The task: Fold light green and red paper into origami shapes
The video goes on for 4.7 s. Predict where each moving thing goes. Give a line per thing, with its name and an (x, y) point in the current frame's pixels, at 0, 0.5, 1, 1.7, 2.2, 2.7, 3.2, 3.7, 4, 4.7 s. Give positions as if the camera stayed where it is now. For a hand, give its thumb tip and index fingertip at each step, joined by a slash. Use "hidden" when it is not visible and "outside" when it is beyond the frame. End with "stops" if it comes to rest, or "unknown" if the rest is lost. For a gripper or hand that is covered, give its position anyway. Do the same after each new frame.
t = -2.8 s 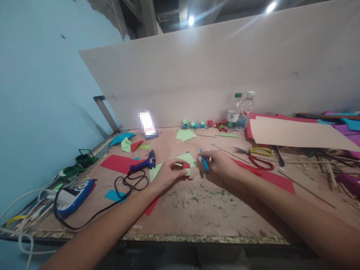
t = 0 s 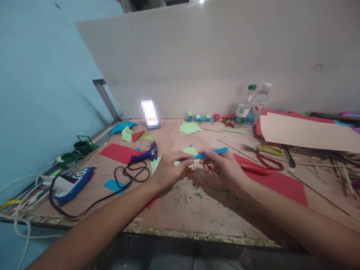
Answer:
small red and green paper figure: (187, 164) (188, 163) (194, 165) (193, 165) (193, 161) (194, 162) (193, 162) (193, 163) (185, 151) (176, 112)
blue pen: (210, 154) (213, 166) (206, 169) stops
left hand: (193, 161)/(197, 160) (187, 176)/(192, 150) (194, 174)/(198, 156) (194, 169)/(193, 157) (194, 167)/(193, 159) (193, 168)/(193, 159) (194, 168)/(193, 160) (196, 169)/(194, 161) (189, 153)/(186, 147) (181, 114)/(179, 112)
right hand: (202, 149)/(200, 157) (206, 168)/(205, 167) (198, 170)/(198, 168) (199, 170)/(192, 166) (197, 168)/(195, 164) (198, 166)/(197, 162) (198, 166)/(197, 163) (197, 167)/(196, 165) (201, 159)/(196, 157) (204, 159)/(200, 160)

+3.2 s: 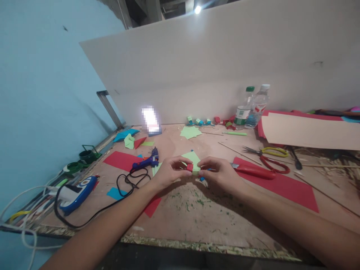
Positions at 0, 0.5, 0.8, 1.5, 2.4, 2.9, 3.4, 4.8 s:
small red and green paper figure: (193, 168) (193, 169) (184, 157) (176, 117) (171, 127) stops
red paper strip: (280, 186) (280, 186) (280, 186) (280, 186) (280, 186) (280, 186) (271, 184) (303, 206)
red utility knife: (254, 171) (254, 171) (254, 171) (254, 171) (254, 171) (254, 171) (254, 171) (278, 192)
left hand: (194, 174)/(193, 165) (196, 175)/(194, 167) (189, 159)/(185, 153) (180, 119)/(179, 118) (109, 179)/(112, 181) (154, 250)/(162, 218) (119, 236)/(131, 219) (121, 251)/(134, 235)
right hand: (198, 172)/(197, 169) (197, 173)/(196, 171) (200, 165)/(196, 163) (204, 164)/(200, 165) (201, 168)/(199, 171) (241, 222)/(232, 220) (293, 200)/(287, 192) (318, 210)/(312, 210)

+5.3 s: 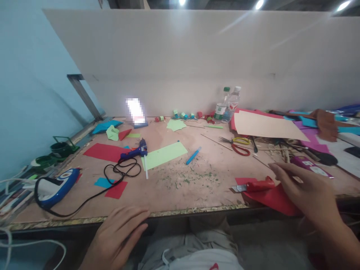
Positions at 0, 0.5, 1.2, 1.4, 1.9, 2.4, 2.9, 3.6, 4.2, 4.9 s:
red paper strip: (273, 197) (271, 149) (191, 201) (190, 202) (193, 195) (185, 195) (193, 210) (191, 212) (190, 208) (189, 222)
left hand: (143, 227)/(150, 215) (142, 227)/(149, 217) (193, 237)/(191, 228) (203, 239)/(198, 231) (181, 214)/(189, 210) (201, 238)/(203, 233) (191, 223)/(193, 215) (191, 210)/(194, 211) (191, 202)/(193, 202) (187, 200)/(191, 211)
right hand: (274, 166)/(271, 168) (278, 113)/(280, 118) (198, 233)/(189, 220) (206, 225)/(196, 215) (203, 213)/(200, 199) (201, 215)/(192, 201) (198, 224)/(187, 222) (199, 204)/(197, 211) (200, 191)/(200, 201) (194, 191)/(193, 197)

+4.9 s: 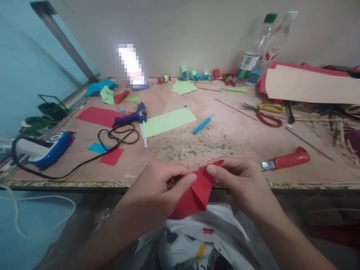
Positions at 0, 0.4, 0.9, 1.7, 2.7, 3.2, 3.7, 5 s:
red paper strip: (194, 194) (190, 198) (190, 196) (185, 183) (187, 171) (194, 178) (193, 177) (195, 173)
left hand: (194, 176)/(198, 189) (191, 179)/(196, 191) (192, 177)/(194, 188) (183, 166)/(186, 181) (175, 161)/(179, 171) (165, 166)/(180, 159) (166, 176)/(185, 176) (187, 172)/(185, 181)
right hand: (205, 166)/(203, 174) (207, 165)/(200, 172) (210, 155)/(200, 163) (192, 178)/(197, 198) (201, 169)/(200, 176) (209, 168)/(209, 178) (217, 165)/(207, 161) (206, 165)/(202, 176)

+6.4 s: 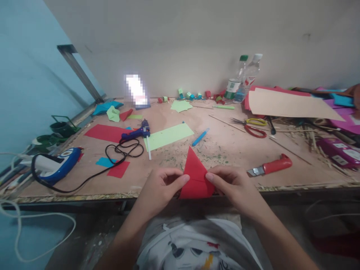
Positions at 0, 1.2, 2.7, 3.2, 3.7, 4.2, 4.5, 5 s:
red paper strip: (196, 177) (197, 179) (197, 185) (197, 187) (197, 183) (197, 184) (198, 189) (196, 191)

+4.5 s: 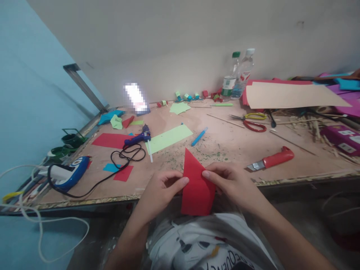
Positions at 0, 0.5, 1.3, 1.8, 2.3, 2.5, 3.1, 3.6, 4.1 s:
red paper strip: (196, 186) (195, 188) (201, 194) (202, 198) (192, 186) (196, 185) (211, 205) (196, 167) (200, 200)
left hand: (190, 178)/(189, 187) (191, 176)/(190, 184) (189, 163)/(187, 172) (195, 169)/(196, 178) (171, 154)/(172, 159) (179, 157)/(178, 165) (184, 186)/(198, 183) (194, 179)/(194, 177) (192, 181)/(185, 174)
right hand: (201, 171)/(200, 183) (203, 172)/(201, 179) (206, 178)/(209, 188) (198, 179)/(195, 189) (212, 175)/(214, 189) (208, 177)/(202, 172) (214, 169)/(205, 170) (206, 174)/(203, 173) (217, 175)/(206, 175)

